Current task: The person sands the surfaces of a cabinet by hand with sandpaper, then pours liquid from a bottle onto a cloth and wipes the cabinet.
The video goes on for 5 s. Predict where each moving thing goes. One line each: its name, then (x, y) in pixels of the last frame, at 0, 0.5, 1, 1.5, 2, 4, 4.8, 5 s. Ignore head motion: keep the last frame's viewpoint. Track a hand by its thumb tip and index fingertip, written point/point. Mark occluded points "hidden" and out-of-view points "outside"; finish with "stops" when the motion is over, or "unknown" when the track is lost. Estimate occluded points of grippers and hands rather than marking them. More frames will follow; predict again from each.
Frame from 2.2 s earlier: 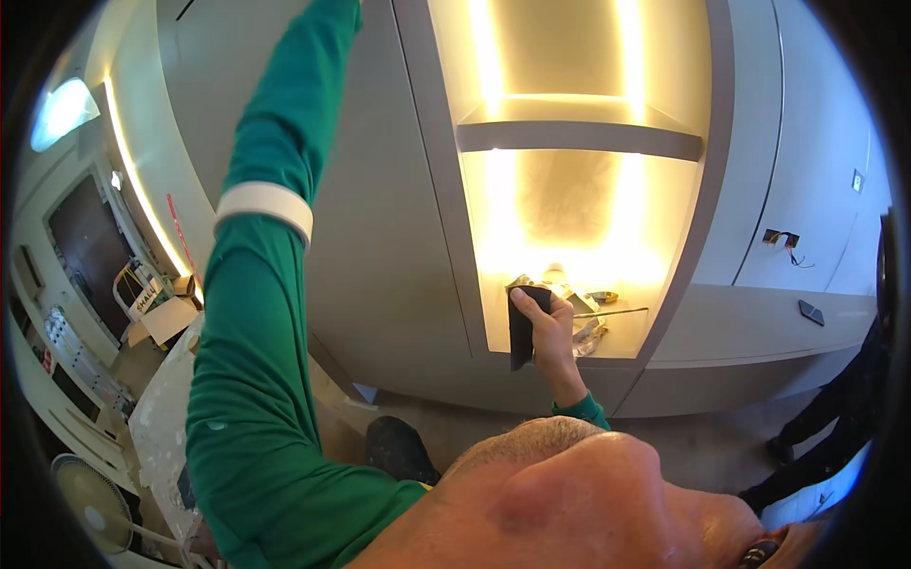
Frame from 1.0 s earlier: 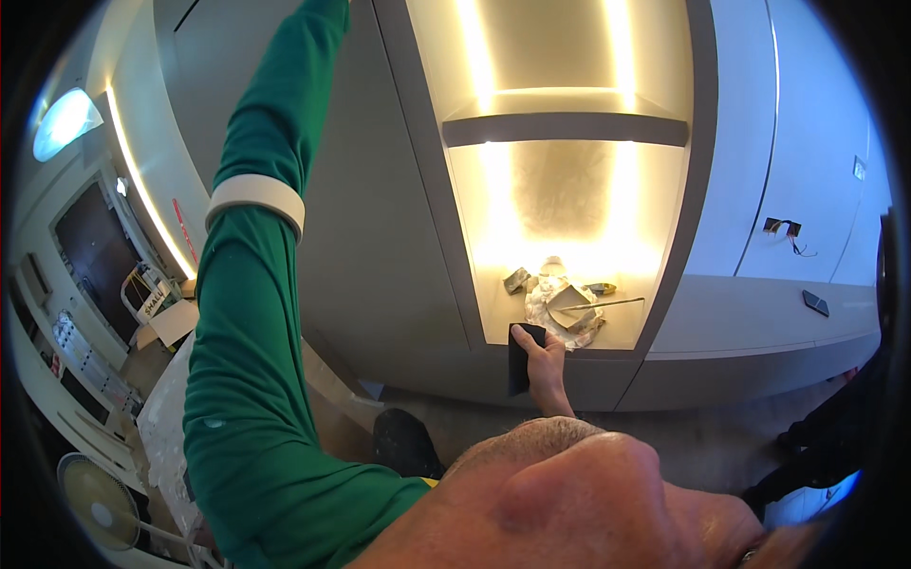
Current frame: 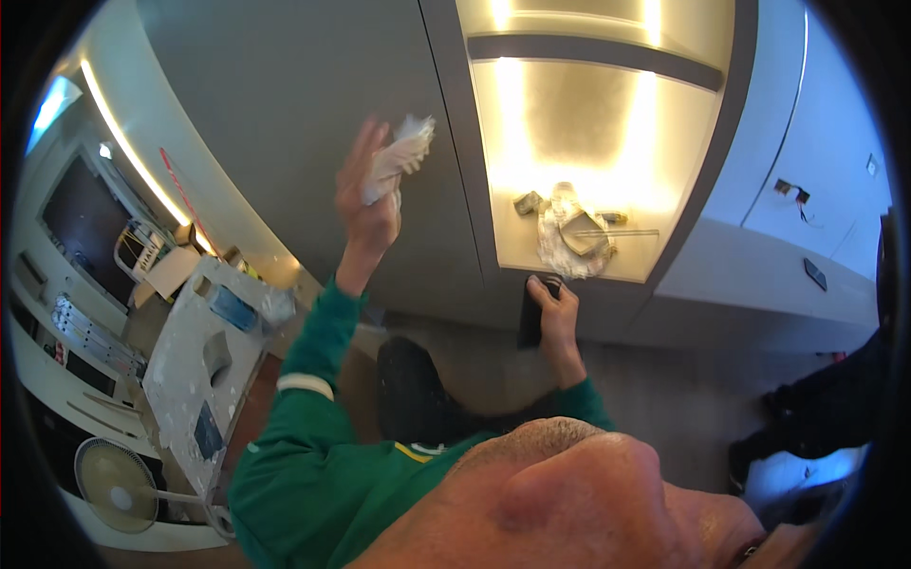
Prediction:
folded black sandpaper: (532, 309) (529, 267) (525, 230) (558, 342) (552, 352) (495, 282) (507, 225) (509, 246)
crumpled white cloth: (399, 156) (387, 356) (407, 360) (486, 270) (481, 252) (411, 394) (418, 401) (422, 395)
left hand: (400, 166)/(387, 135) (369, 328)/(380, 321) (400, 339)/(401, 328) (489, 262)/(480, 255) (486, 250)/(479, 253) (412, 375)/(404, 371) (418, 383)/(413, 381) (423, 378)/(417, 374)
right hand: (534, 279)/(532, 279) (493, 125)/(518, 125) (502, 231)/(525, 220) (536, 336)/(551, 339) (532, 345)/(544, 352) (509, 254)/(505, 255) (495, 205)/(500, 202) (497, 216)/(501, 214)

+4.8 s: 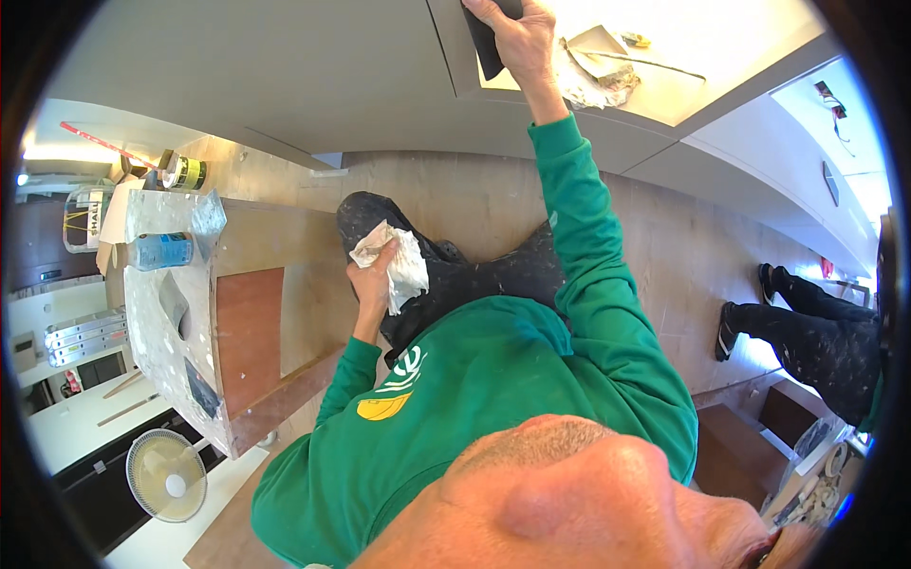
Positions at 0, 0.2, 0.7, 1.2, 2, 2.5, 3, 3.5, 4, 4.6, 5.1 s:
folded black sandpaper: (488, 34) (494, 62) (494, 6) outside (546, 166) (553, 210) (543, 222) (485, 230) (531, 231) (520, 224) (493, 164)
crumpled white cloth: (397, 263) (401, 256) (414, 253) (415, 227) (421, 123) (429, 37) (433, 152) (444, 208) (470, 120) (476, 107) (391, 221)
left hand: (393, 243)/(386, 239) (398, 236)/(389, 231) (406, 232)/(412, 224) (362, 212)/(396, 195) outside (420, 43)/(418, 44) (426, 132)/(424, 125) (438, 188)/(443, 176) (477, 89)/(463, 99) (479, 76)/(466, 84) (385, 191)/(384, 192)
right hand: (467, 8)/(473, 3) (472, 23)/(477, 19) outside unknown

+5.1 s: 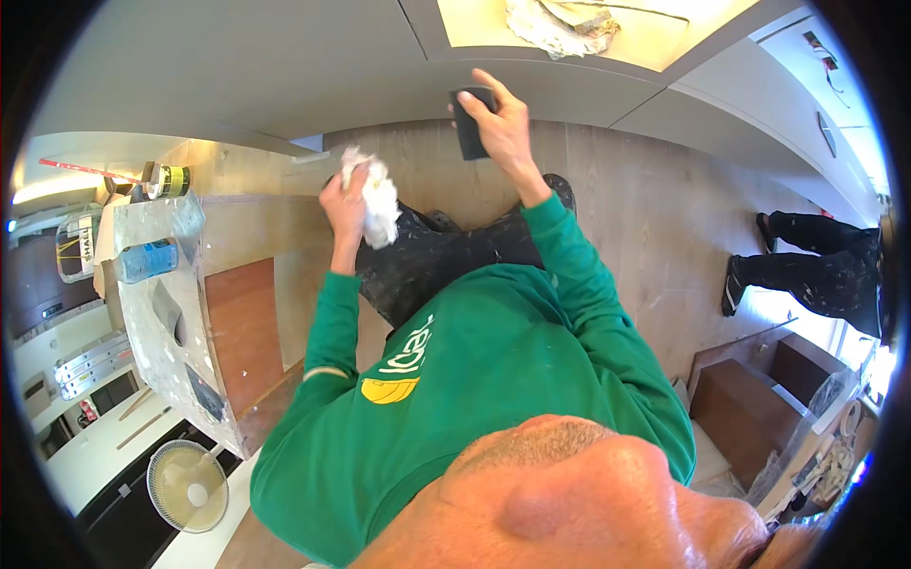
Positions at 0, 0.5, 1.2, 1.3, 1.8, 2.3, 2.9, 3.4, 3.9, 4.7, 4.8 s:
folded black sandpaper: (471, 124) (427, 93) (515, 167) (516, 169) (504, 175) (505, 175) (483, 104) (484, 98) (402, 99) (459, 23) (459, 24)
crumpled white cloth: (374, 196) (364, 232) (456, 83) (455, 73) (460, 84) (473, 78) (385, 181) (390, 227) (396, 228) (395, 230) (394, 235)
left hand: (364, 166)/(364, 168) (346, 199)/(348, 200) (442, 39)/(447, 45) (440, 35)/(445, 41) (433, 42)/(443, 50) (441, 37)/(451, 45) (366, 152)/(370, 157) (367, 199)/(376, 202) (374, 197)/(383, 199) (377, 200)/(386, 206) (376, 204)/(385, 210)
right hand: (463, 94)/(474, 72) (421, 86)/(453, 49) (514, 144)/(513, 144) (512, 143)/(512, 144) (503, 149)/(503, 151) (500, 149)/(501, 154) (475, 99)/(485, 54) (466, 98)/(460, 52) (388, 85)/(454, 29) outside outside

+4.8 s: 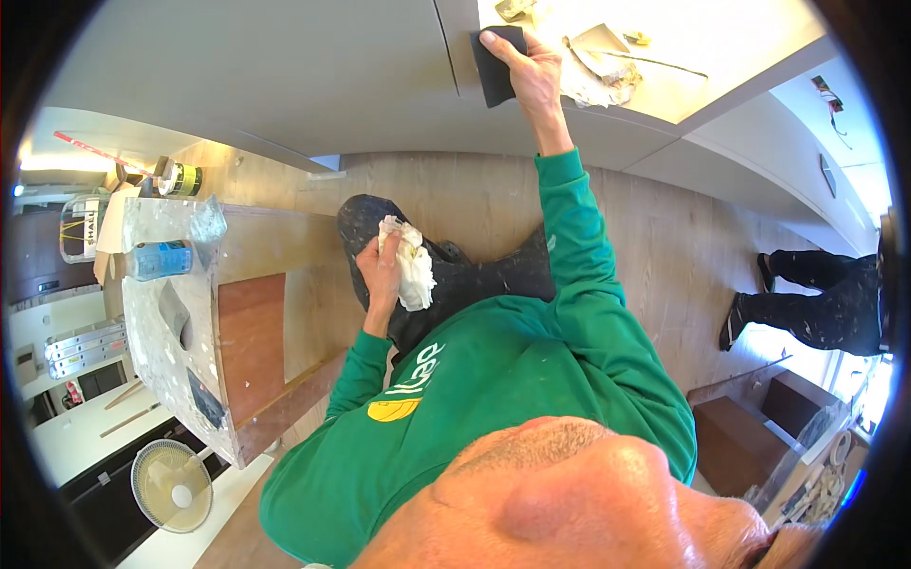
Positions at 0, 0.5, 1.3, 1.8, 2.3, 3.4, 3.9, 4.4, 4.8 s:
folded black sandpaper: (497, 65) (497, 50) outside (537, 189) (523, 215) (526, 221) (522, 133) (471, 71) (458, 18)
crumpled white cloth: (410, 263) (411, 251) (419, 228) (443, 87) (445, 50) (463, 117) (428, 163) (379, 298) (386, 280)
left hand: (394, 231)/(402, 238) (399, 221)/(405, 229) (404, 200)/(410, 199) (450, 46)/(443, 57) (449, 22)/(440, 19) (486, 73)/(469, 78) (433, 127)/(422, 142) (370, 261)/(370, 273) (380, 247)/(378, 263)
right hand: (484, 35)/(486, 34) (481, 12)/(483, 9) outside (539, 156)/(531, 156) (503, 217)/(510, 195) (532, 213)/(524, 195) (511, 151)/(532, 108) (450, 77)/(478, 44) (430, 37)/outside

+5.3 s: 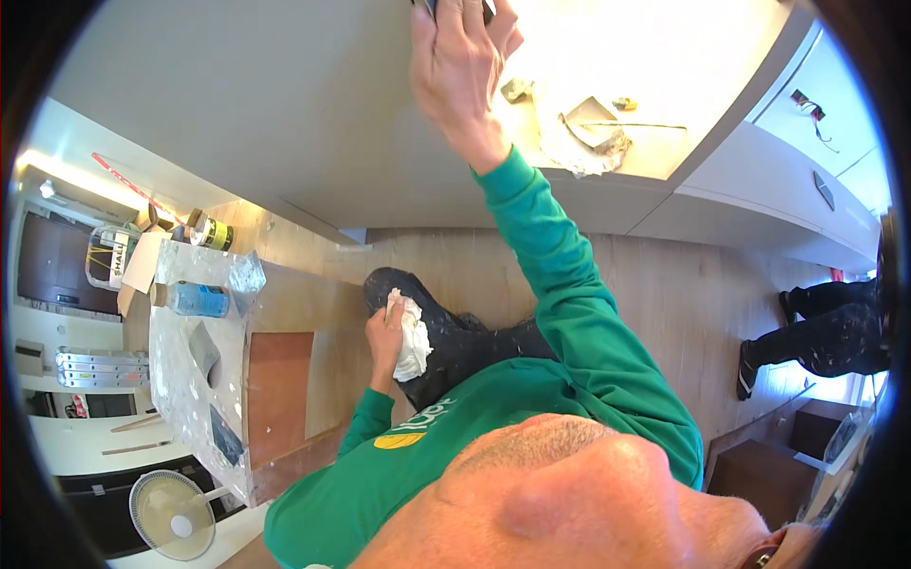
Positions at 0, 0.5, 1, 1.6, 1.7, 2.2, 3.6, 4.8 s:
folded black sandpaper: (453, 7) outside (463, 29) (515, 199) (487, 204) (455, 201) (476, 145) (495, 184)
crumpled white cloth: (408, 336) (411, 336) (400, 294) (370, 54) (401, 111) (380, 101) (365, 301) (406, 266)
left hand: (402, 302)/(396, 322) (409, 305)/(398, 320) (383, 261)/(389, 268) (362, 19)/outside (381, 72)/(423, 18) (404, 80)/(470, 41) (379, 277)/(383, 244) (410, 240)/(405, 224)
right hand: (425, 26)/outside outside (429, 52)/(470, 14) (500, 212)/(518, 183) (475, 213)/(507, 174) (447, 206)/(492, 170) (454, 156)/(481, 137) (488, 188)/(502, 169)

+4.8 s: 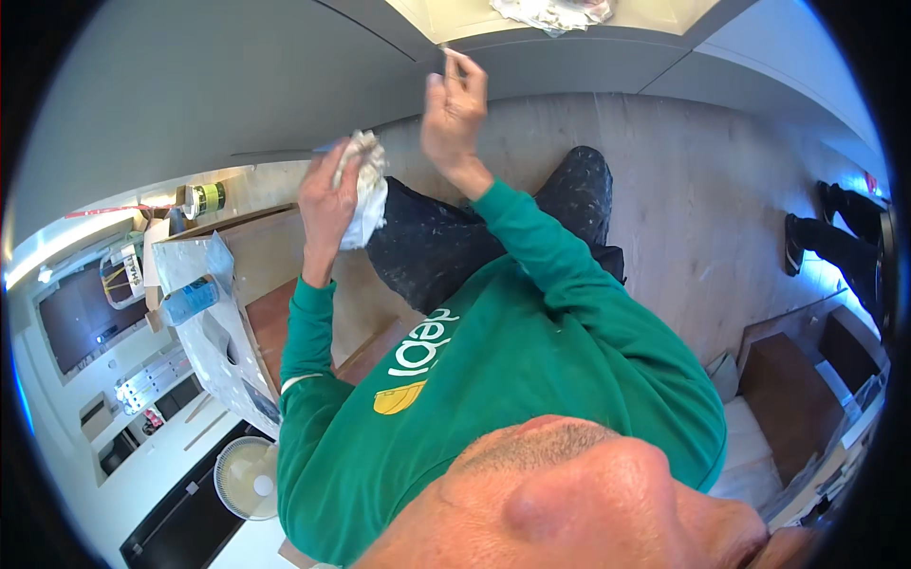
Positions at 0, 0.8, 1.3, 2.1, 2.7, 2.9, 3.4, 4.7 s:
folded black sandpaper: (440, 65) (549, 135) (520, 134) (477, 1) outside outside outside outside
crumpled white cloth: (363, 191) (423, 170) (432, 94) (407, 203) (420, 227) (418, 222) (359, 191) (125, 94)
left hand: (358, 161)/(348, 144) (432, 132)/(421, 134) (444, 51)/(431, 52) (381, 179)/(385, 168) (396, 207)/(400, 194) (392, 203)/(396, 186) (319, 179)/(325, 140) unknown
right hand: (432, 74)/(445, 45) (564, 113)/(539, 101) (547, 107)/(502, 101) (442, 19)/outside outside outside outside (310, 2)/outside

